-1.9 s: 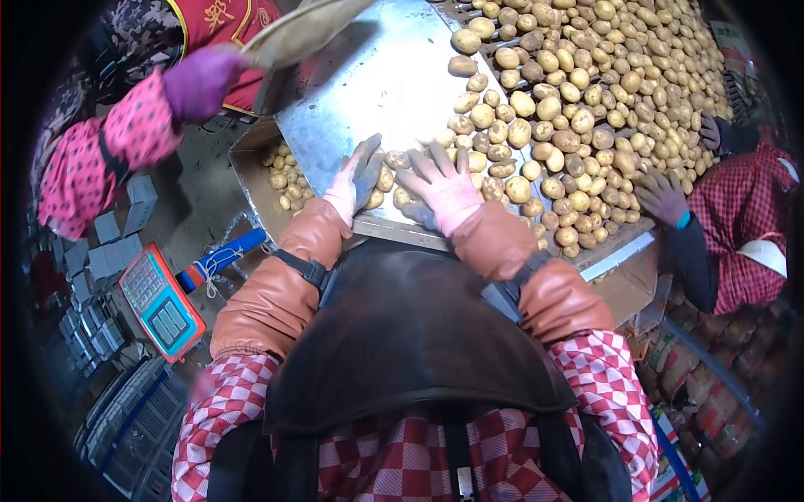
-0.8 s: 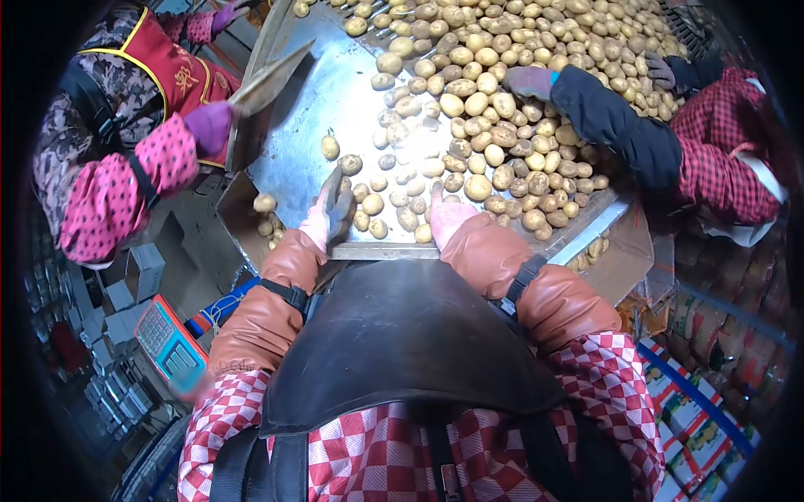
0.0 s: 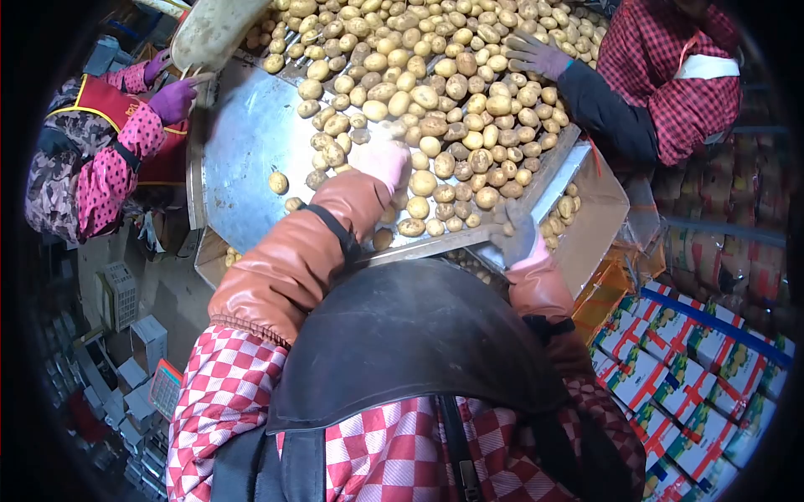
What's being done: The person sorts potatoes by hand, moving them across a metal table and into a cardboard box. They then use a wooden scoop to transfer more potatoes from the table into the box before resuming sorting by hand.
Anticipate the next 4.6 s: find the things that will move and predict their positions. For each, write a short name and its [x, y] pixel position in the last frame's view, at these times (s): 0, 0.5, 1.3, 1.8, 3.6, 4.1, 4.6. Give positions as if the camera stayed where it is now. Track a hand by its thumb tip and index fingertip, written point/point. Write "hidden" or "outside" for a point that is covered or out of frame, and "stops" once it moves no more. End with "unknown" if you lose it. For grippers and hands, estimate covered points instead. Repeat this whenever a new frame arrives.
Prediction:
handful of small potatoes: hidden hidden hidden hidden [447, 171] [492, 193] hidden
left hand: [401, 162]/[405, 158] [293, 271]/[293, 276] [338, 220]/[336, 212] [343, 180]/[343, 172] [322, 89]/[307, 81] [329, 75]/[325, 60] [339, 86]/[335, 68]
right hand: [512, 207]/[499, 205] [501, 176]/[498, 172] [440, 227]/[460, 215] [440, 224]/[457, 220] [447, 169]/[433, 153] [521, 184]/[499, 167] [577, 361]/[572, 357]

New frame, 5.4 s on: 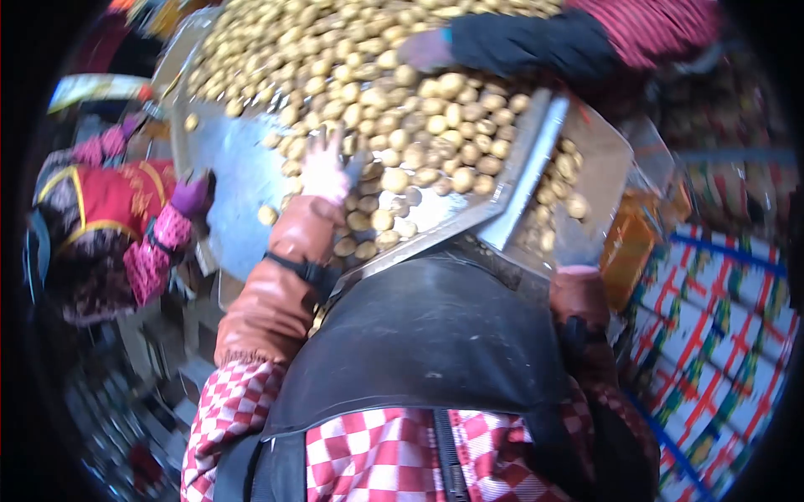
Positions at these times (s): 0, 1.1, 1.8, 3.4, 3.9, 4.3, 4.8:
left hand: [371, 161]/[358, 134] [281, 261]/[277, 252] [268, 260]/[277, 253] [295, 191]/[290, 171] [300, 235]/[291, 217] [303, 244]/[295, 236] [321, 209]/[313, 193]
right hand: [578, 211]/[566, 200] [519, 178]/[513, 171] [308, 137]/[313, 120] [352, 226]/[342, 184] [400, 181]/[398, 161] [379, 185]/[369, 175] [374, 190]/[376, 192]

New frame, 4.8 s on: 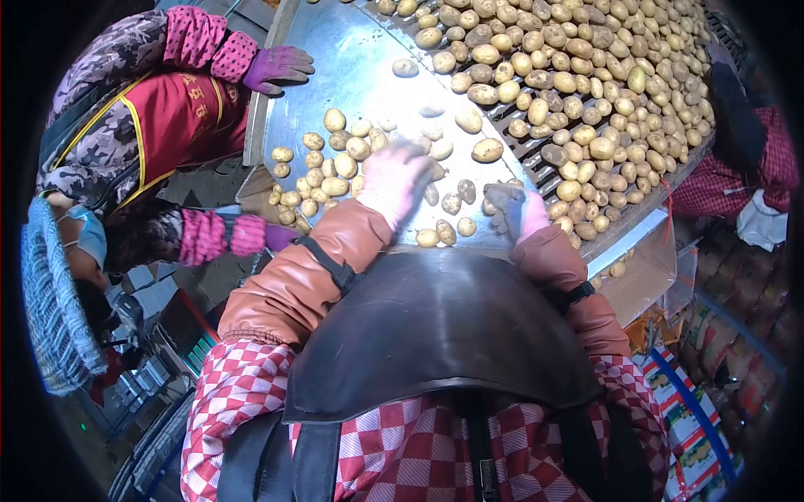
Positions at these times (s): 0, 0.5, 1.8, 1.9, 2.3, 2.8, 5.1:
left hand: [435, 179]/[434, 158] [471, 190]/[465, 172] [492, 222]/[501, 220] [469, 195]/[477, 190] [464, 218]/[464, 183] [505, 244]/[506, 226] [494, 150]/[491, 136]
right hand: [496, 194]/[491, 193] [522, 182]/[511, 181] [511, 262]/[507, 252] [526, 198]/[515, 196] [517, 302]/[514, 293] [494, 235]/[469, 222] [508, 186]/[494, 173]

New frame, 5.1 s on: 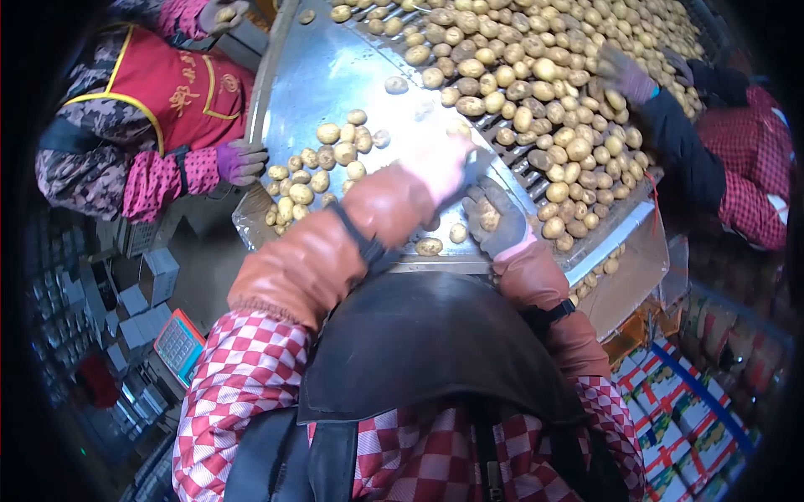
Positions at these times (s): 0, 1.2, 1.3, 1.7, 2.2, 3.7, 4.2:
handful of oval potatoes: [487, 216] [558, 253] [597, 272] hidden hidden hidden hidden
left hand: [484, 156]/[480, 144] [412, 235]/[404, 200] [398, 237]/[390, 202] [388, 245]/[395, 225] [352, 152]/[348, 128] [367, 245]/[365, 223] [383, 170]/[381, 155]
right hand: [500, 190]/[484, 180] [564, 242]/[557, 221] [604, 261]/[602, 241] [557, 203]/[562, 185] [444, 234]/[439, 219] [400, 235]/[399, 196] [452, 202]/[451, 182]

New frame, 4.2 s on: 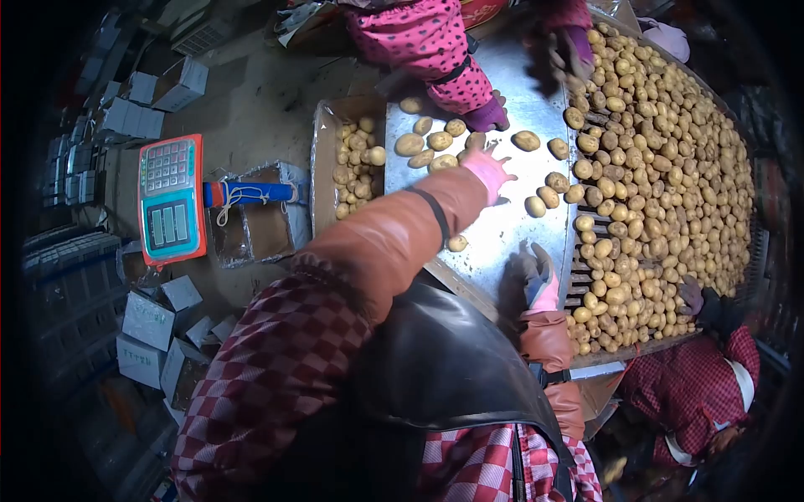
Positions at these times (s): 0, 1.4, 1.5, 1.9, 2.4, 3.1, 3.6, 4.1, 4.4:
left hand: [506, 194]/[511, 181] [471, 181]/[458, 143] [475, 182]/[464, 144] [470, 179]/[466, 147] [469, 183]/[462, 162] [451, 169]/[440, 131] [457, 171]/[442, 130] [464, 166]/[446, 127] [450, 164]/[446, 128]
right hand: [530, 261]/[537, 246] [585, 247]/[594, 236] [593, 229]/[603, 221] [598, 203]/[618, 192] [584, 279]/[601, 276] [676, 162]/[691, 162] [598, 141]/[619, 128] [574, 200]/[590, 184] [556, 262]/[569, 242]

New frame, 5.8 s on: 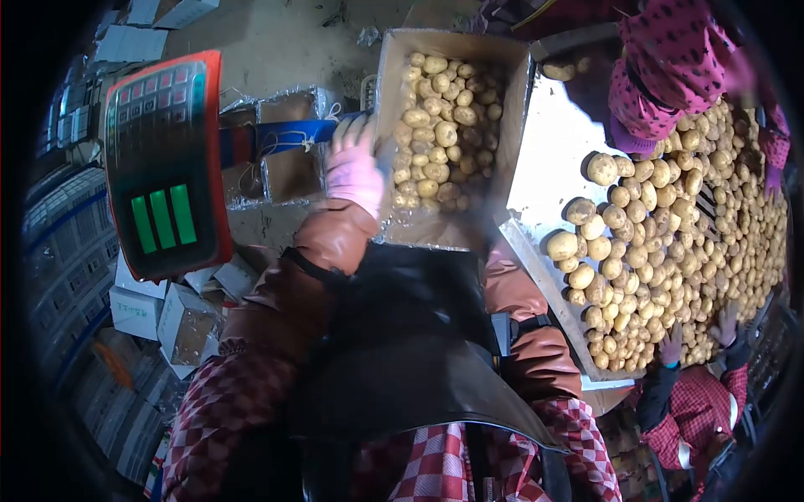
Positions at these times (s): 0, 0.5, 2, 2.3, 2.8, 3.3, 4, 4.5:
handful of small potatoes: hidden hidden [478, 279] [498, 321] hidden hidden hidden hidden
left hand: [388, 149]/[394, 127] [461, 176]/[474, 162] [474, 232]/[475, 220] [450, 170]/[463, 146] [423, 155]/[438, 128] [425, 124]/[424, 115] [638, 280]/[641, 254] [624, 264]/[626, 249]
right hand: [468, 207]/[478, 197] [504, 245]/[512, 236] [506, 261]/[490, 251] [514, 303]/[497, 295] [622, 318]/[616, 304] [615, 311]/[613, 298] [648, 342]/[648, 318] [651, 354]/[650, 331]

